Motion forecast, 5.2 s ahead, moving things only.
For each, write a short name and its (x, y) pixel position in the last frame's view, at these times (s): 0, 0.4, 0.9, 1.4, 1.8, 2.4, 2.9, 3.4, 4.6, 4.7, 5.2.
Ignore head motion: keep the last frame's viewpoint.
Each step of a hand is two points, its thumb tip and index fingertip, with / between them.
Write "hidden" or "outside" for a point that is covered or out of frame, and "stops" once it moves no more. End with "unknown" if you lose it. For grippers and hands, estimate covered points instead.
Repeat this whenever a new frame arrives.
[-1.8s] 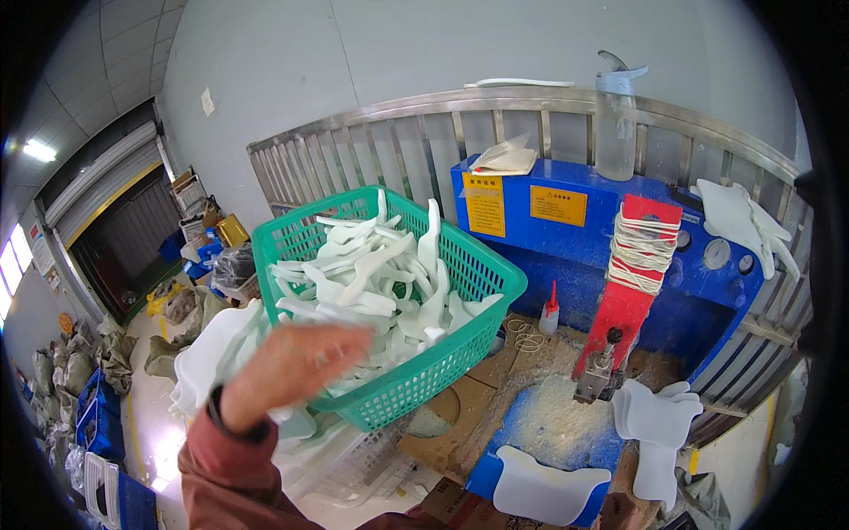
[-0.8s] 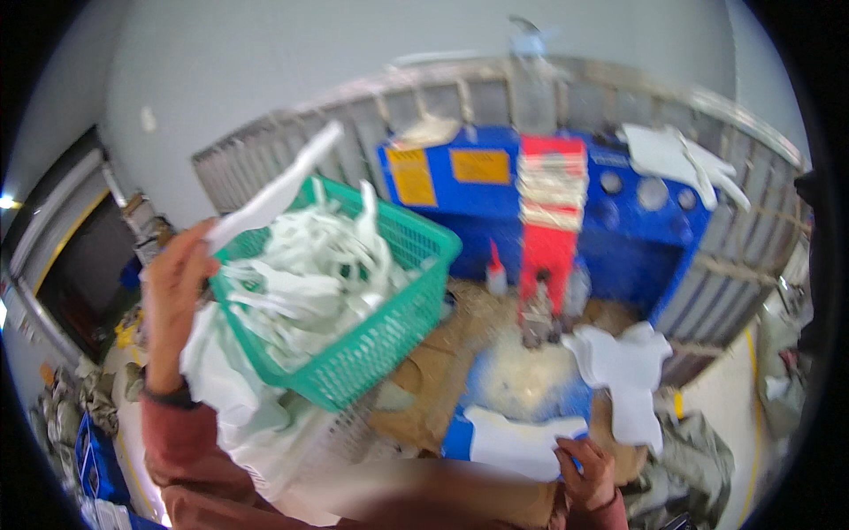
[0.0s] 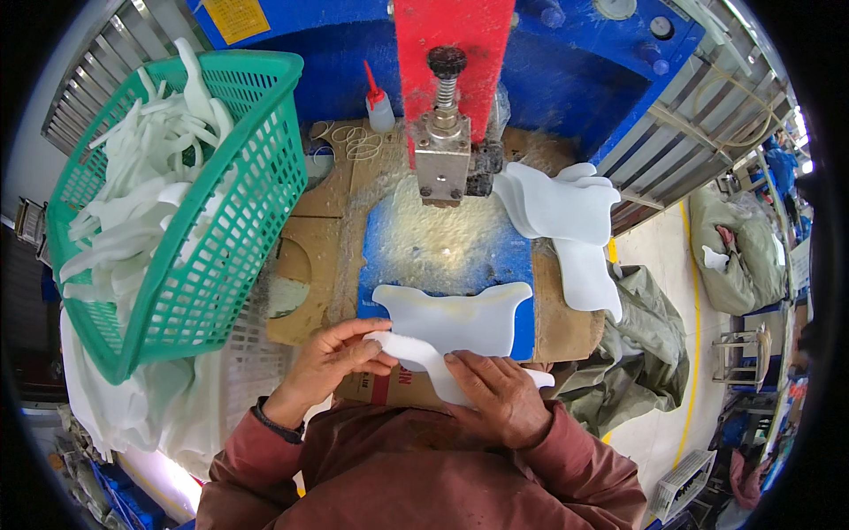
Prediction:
narrow curved white foam strip: (448, 372) (452, 326) (442, 314) (443, 312) (444, 314) (455, 320) (446, 312) (447, 312) (445, 300) stops
wide winged white foam panel: (451, 321) (451, 321) (435, 335) (436, 336) (434, 340) (449, 337) (450, 332) (451, 335) (446, 323) stops
left hand: (374, 344)/(388, 327) (373, 319)/(377, 301) (373, 303)/(373, 291) (378, 300)/(374, 292) (379, 295)/(372, 292) (418, 311)/(426, 294) (429, 320)/(430, 300) (430, 319)/(430, 300) (479, 319)/(485, 298) stops
right hand: (455, 403)/(451, 357) (453, 366)/(442, 322) (442, 345)/(432, 309) (440, 339)/(433, 308) (439, 337)/(433, 310) (491, 328)/(491, 314) (504, 295)/(504, 288) (498, 297)/(497, 291) (524, 287)/(529, 282) stops

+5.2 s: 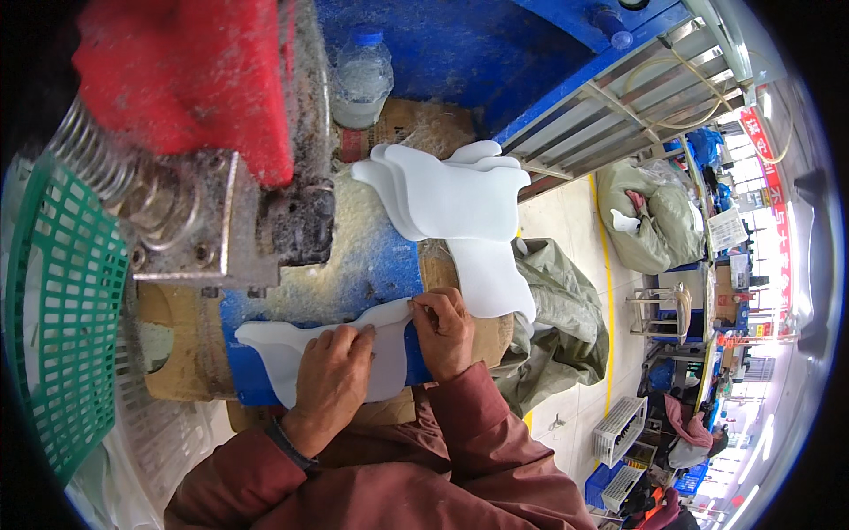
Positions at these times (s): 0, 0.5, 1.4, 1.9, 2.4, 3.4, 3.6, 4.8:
narrow curved white foam strip: (322, 335) (323, 333) (351, 307) (274, 365) (267, 454) hidden hidden hidden
wide winged white foam panel: (329, 363) (330, 362) (345, 357) (236, 502) outside hidden hidden hidden
wide winged white foam panel: (458, 197) (458, 197) (458, 197) (458, 197) (458, 197) (458, 197) (460, 224) (505, 156)
left hand: (368, 354)/(369, 329) (368, 350)/(369, 327) (376, 319)/(380, 301) (285, 405)/(248, 374) (250, 478)/(243, 455) unknown
right hand: (415, 306)/(420, 302) (414, 301)/(424, 300) (436, 279)/(434, 278) (395, 383)/(391, 365) (346, 438)/(316, 390) (457, 324)/(459, 299) (455, 275)/(460, 238) (541, 196)/(539, 171)

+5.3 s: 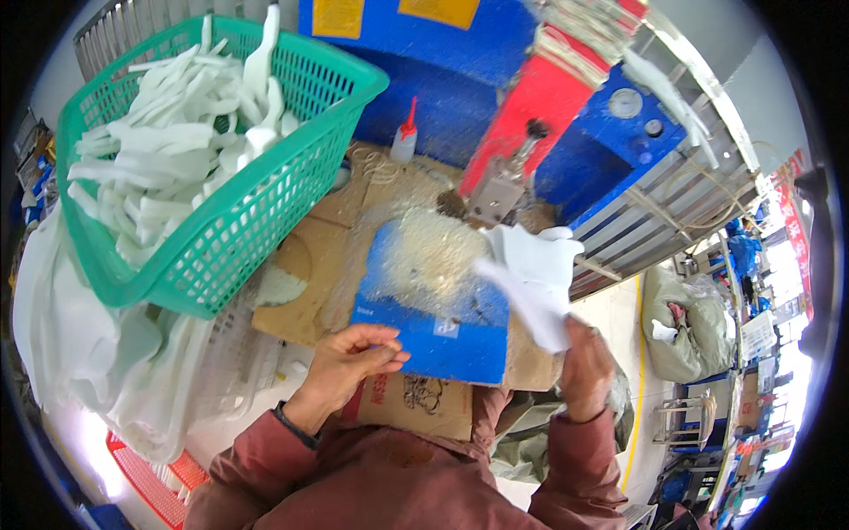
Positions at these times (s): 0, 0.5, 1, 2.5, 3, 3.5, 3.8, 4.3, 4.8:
wide winged white foam panel: (531, 305) (446, 307) (405, 312) (383, 288) (374, 286) (405, 276) (423, 271) (457, 264) (435, 257)
left hand: (386, 349)/(391, 333) (402, 316)/(409, 295) (352, 317)/(354, 289) (322, 287)/(320, 252) (316, 288)/(312, 253) (345, 271)/(344, 240) (366, 263)/(366, 232) (406, 256)/(408, 232) (380, 245)/(382, 219)
right hand: (575, 342)/(569, 321) (470, 362)/(459, 332) (466, 304)/(468, 278) (454, 263)/(446, 246) (445, 261)/(435, 244) (472, 255)/(463, 240) (493, 253)/(484, 240) (524, 256)/(517, 244) (503, 245)/(494, 236)

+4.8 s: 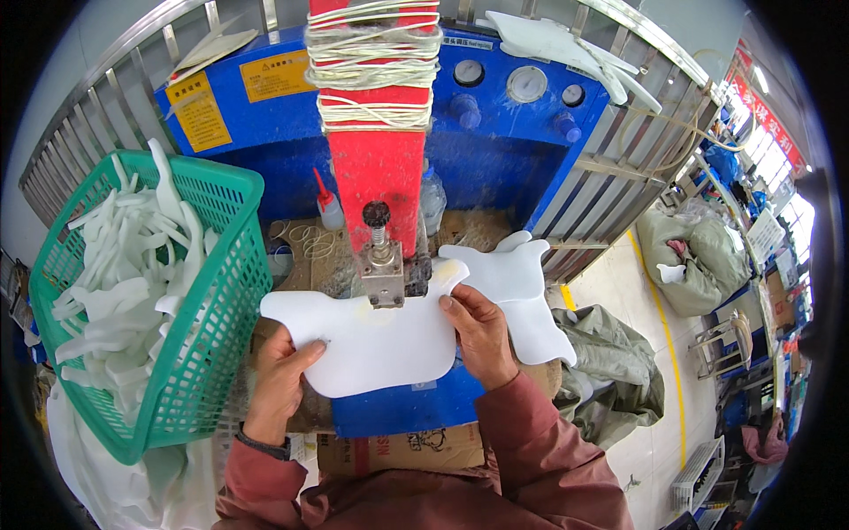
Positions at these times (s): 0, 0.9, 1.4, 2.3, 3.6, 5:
wide winged white foam panel: (375, 341) (411, 347) (432, 352) (472, 364) (421, 371) (412, 399)
left hand: (322, 345)/(319, 314) (354, 349)/(353, 318) (379, 354)/(377, 322) (424, 362)/(423, 330) (355, 403)/(354, 383) (175, 184)/(162, 181)
right hand: (446, 300)/(436, 290) (485, 314)/(477, 304) (507, 321)/(500, 314) (543, 339)/(536, 330) (481, 356)/(476, 348) (496, 382)/(495, 372)

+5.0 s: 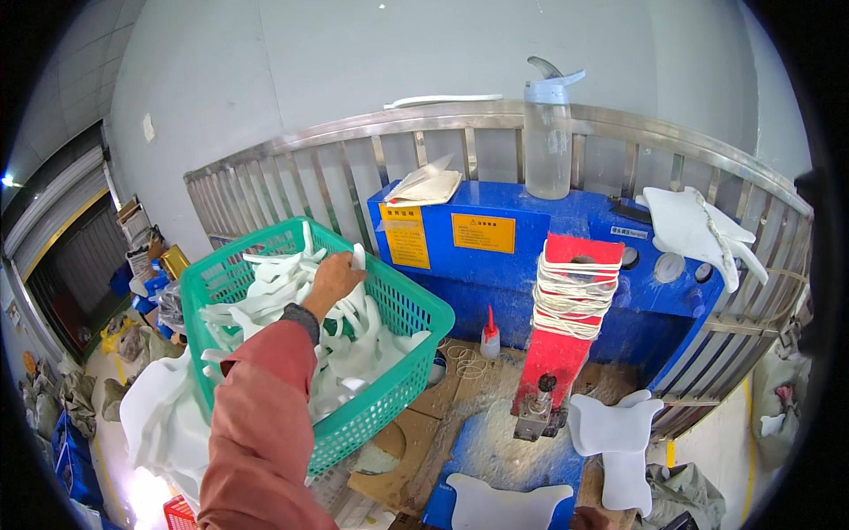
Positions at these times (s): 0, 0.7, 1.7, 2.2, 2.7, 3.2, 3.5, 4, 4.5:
wide winged white foam panel: (504, 509) (504, 509) (504, 509) (483, 513) (482, 515) (481, 518) (483, 517) (496, 520) (497, 518)
narrow curved white foam strip: (356, 276) (406, 503) (505, 509) (499, 501) (500, 501) (500, 502) (500, 499) (505, 509) (498, 503)
left hand: (361, 273)/(347, 265) (345, 520)/(366, 500) (441, 499)/(448, 484) (445, 481)/(447, 471) (446, 482)/(447, 474) (444, 480)/(443, 474) (453, 481)/(455, 474) (476, 501)/(482, 486) (475, 505)/(483, 488)
right hand: (573, 519)/(576, 511) outside/(557, 509) outside/(496, 502) (485, 520)/(490, 495) (484, 516)/(490, 494) (483, 514)/(487, 494) (487, 508)/(490, 498) (543, 516)/(546, 503) (550, 496)/(551, 488)

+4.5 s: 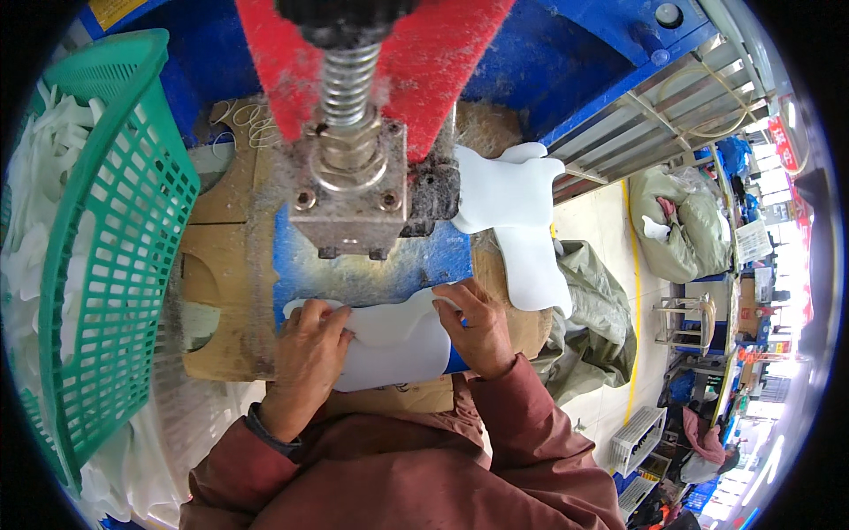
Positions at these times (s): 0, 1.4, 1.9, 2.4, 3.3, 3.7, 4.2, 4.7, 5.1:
wide winged white foam panel: (381, 348) (368, 341) (368, 342) (378, 329) (407, 275) (401, 295) (380, 409) (348, 391) hidden
narrow curved white foam strip: (373, 326) (368, 313) (367, 311) (372, 304) (387, 277) (357, 316) (218, 427) hidden hidden
left hand: (345, 337)/(344, 311) (407, 333)/(412, 308) (409, 330)/(413, 305) (416, 324)/(417, 308) (413, 296)/(423, 267) (377, 333)/(371, 289) (374, 460)/(363, 449) (338, 486)/(321, 459) unknown
right hand: (441, 304)/(438, 292) (458, 301)/(462, 285) (457, 287)/(460, 282) (458, 282)/(465, 279) (450, 265)/(455, 249) (457, 341)/(463, 323) (433, 475)/(432, 456) (479, 425)/(478, 407) (387, 379)/(374, 363)

